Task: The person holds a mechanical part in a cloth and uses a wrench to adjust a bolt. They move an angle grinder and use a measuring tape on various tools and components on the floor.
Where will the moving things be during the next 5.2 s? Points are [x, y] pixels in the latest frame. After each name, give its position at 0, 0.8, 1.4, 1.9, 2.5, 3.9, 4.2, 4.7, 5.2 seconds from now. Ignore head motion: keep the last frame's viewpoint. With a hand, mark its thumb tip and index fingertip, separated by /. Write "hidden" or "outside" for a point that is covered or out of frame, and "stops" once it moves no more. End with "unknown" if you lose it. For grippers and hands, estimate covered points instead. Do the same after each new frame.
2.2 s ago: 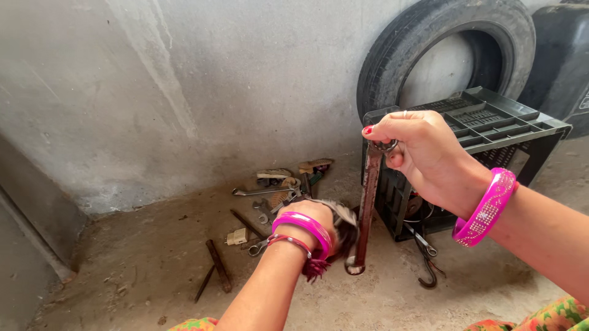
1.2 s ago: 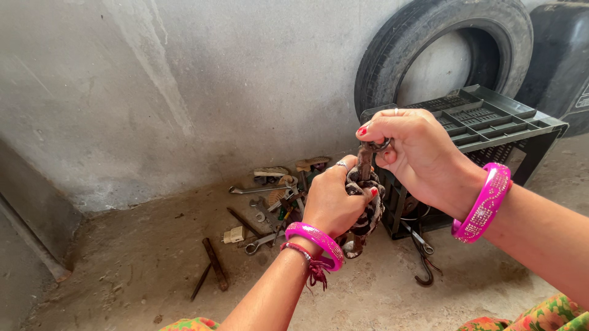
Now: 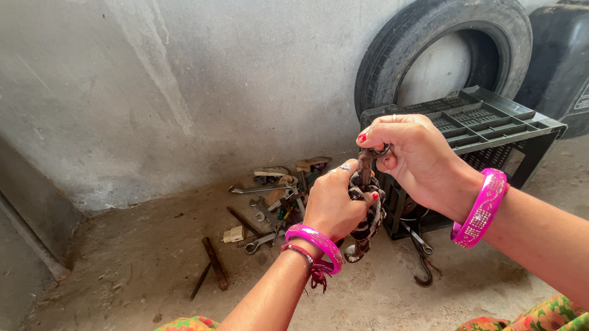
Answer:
long metal socket wrench with ring end: [364, 188] [356, 147] [368, 147] [397, 144] [359, 146] [367, 187] [375, 185] [376, 188] [370, 194]
leopard-print cloth: [367, 210] [365, 202] [372, 211] [360, 216] [263, 193] [314, 148] [320, 152] [280, 126] [300, 128]
left hand: [376, 194]/[365, 172] [359, 160]/[346, 142] [369, 165]/[359, 142] [361, 190]/[359, 174] [308, 158]/[313, 151] [292, 101]/[296, 102] [311, 119]/[298, 108] [291, 111]/[264, 100] [308, 131]/[295, 113]
right hand: [367, 137]/[373, 142] [385, 114]/[390, 119] [368, 120]/[380, 124] [452, 72]/[445, 79] [434, 113]/[430, 120] [349, 165]/[352, 183] [353, 162]/[359, 183] [350, 164]/[356, 183] [341, 180]/[341, 192]

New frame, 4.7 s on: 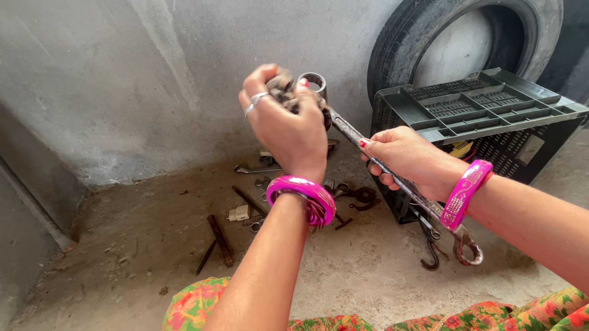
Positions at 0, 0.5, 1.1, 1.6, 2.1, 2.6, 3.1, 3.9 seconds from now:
long metal socket wrench with ring end: [387, 168] [381, 175] [355, 164] [375, 151] [375, 156] [370, 166] [357, 149] [348, 153]
leopard-print cloth: [290, 97] [309, 102] [276, 132] [280, 103] [285, 110] [276, 118] [267, 104] [271, 115]
left hand: [302, 81]/[274, 67] [319, 106]/[306, 85] [245, 108]/[246, 105] [234, 89]/[276, 75] [275, 93]/[259, 79] [271, 95]/[251, 80] [279, 99]/[267, 85] [290, 105]/[264, 79]
right hand: [361, 142]/[365, 163] [351, 158]/[350, 172] [354, 165]/[359, 171] [359, 147]/[363, 162] [356, 145]/[364, 163] [347, 155]/[355, 166] [355, 148]/[359, 157] [343, 152]/[347, 152]

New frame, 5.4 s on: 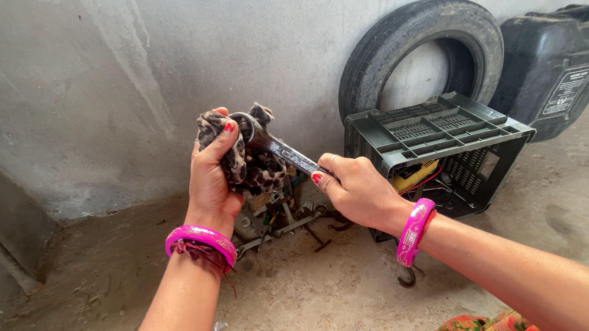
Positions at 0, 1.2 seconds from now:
leopard-print cloth: [241, 154] [256, 151]
left hand: [232, 123]/[225, 111] [254, 115]/[240, 110]
right hand: [317, 176]/[322, 180] [314, 164]/[337, 183]

